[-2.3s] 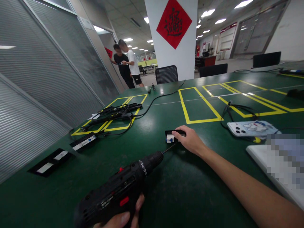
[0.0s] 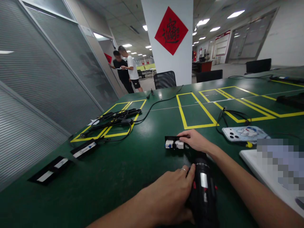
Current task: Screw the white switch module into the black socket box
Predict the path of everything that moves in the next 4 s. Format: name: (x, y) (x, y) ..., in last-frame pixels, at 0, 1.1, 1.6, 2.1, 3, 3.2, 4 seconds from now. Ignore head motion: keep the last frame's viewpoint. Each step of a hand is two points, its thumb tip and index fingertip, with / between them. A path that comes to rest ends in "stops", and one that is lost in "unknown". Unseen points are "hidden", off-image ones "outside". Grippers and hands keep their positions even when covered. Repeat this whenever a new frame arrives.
black cordless drill: (197, 195) (192, 191) stops
black socket box: (174, 140) (173, 140) (173, 141) (172, 143) (172, 142) (171, 142) (164, 147)
left hand: (195, 225)/(198, 166) (174, 152)/(177, 143) (174, 154)/(178, 144) (167, 146)/(171, 135) (147, 143)/(150, 133) (169, 154)/(174, 140) (173, 152)/(170, 143)

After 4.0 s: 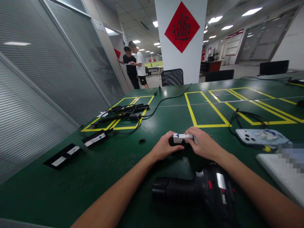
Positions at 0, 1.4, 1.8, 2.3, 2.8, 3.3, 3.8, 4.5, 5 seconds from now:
black socket box: (178, 142) hidden (129, 164) (129, 164) (129, 164) (129, 164) (129, 164) (134, 160) (131, 161)
white switch module: (182, 137) (181, 138) (175, 135) (118, 145) (122, 148) (123, 151) (121, 154) (127, 153) (130, 155)
left hand: (185, 148)/(181, 140) (159, 145)/(154, 130) (173, 141)/(170, 138) (122, 147)/(117, 142) (127, 151)/(121, 151) (127, 153)/(122, 155) (125, 153)/(119, 157) (132, 152)/(130, 154) (137, 154)/(135, 149)
right hand: (189, 139)/(186, 138) (188, 140)/(183, 138) (187, 140)/(182, 130) (187, 141)/(182, 133) (187, 140)/(182, 136) (187, 141)/(183, 136) stops

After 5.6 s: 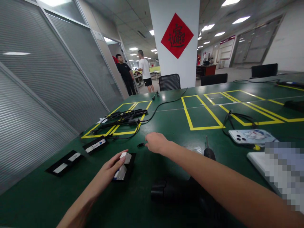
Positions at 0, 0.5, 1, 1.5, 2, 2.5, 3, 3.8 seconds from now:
black socket box: (125, 168) (126, 168) (124, 171) (121, 173) (123, 171) (124, 170) (125, 169) (130, 161)
white switch module: (123, 166) (122, 166) (121, 169) (120, 168) (122, 167) (124, 166) (124, 166) (131, 162)
small black retaining clip: (141, 145) (140, 147) (119, 160) (120, 162) (121, 163) (123, 163) (123, 162) (131, 160)
right hand: (147, 146)/(148, 143) (142, 146)/(142, 145) (123, 161)/(124, 162) (121, 165)/(121, 165) (124, 162)/(125, 166) (125, 161)/(127, 162) (127, 160)/(131, 158) (134, 162)/(136, 158)

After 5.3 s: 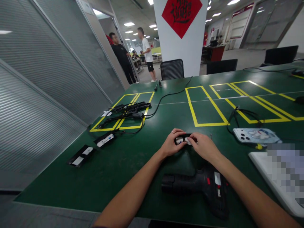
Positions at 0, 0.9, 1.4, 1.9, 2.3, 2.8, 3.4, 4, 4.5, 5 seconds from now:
black cordless drill: (204, 184) (204, 184) (204, 184) (204, 184) (205, 196) (176, 191) (143, 186) (144, 179) (144, 182) (146, 181)
right hand: (190, 139)/(190, 140) (190, 142)/(187, 137) (190, 142)/(188, 137) (209, 126)/(207, 124) (218, 122)/(214, 121) (211, 125)/(206, 125) (199, 130)/(195, 129) (194, 133)/(190, 132) stops

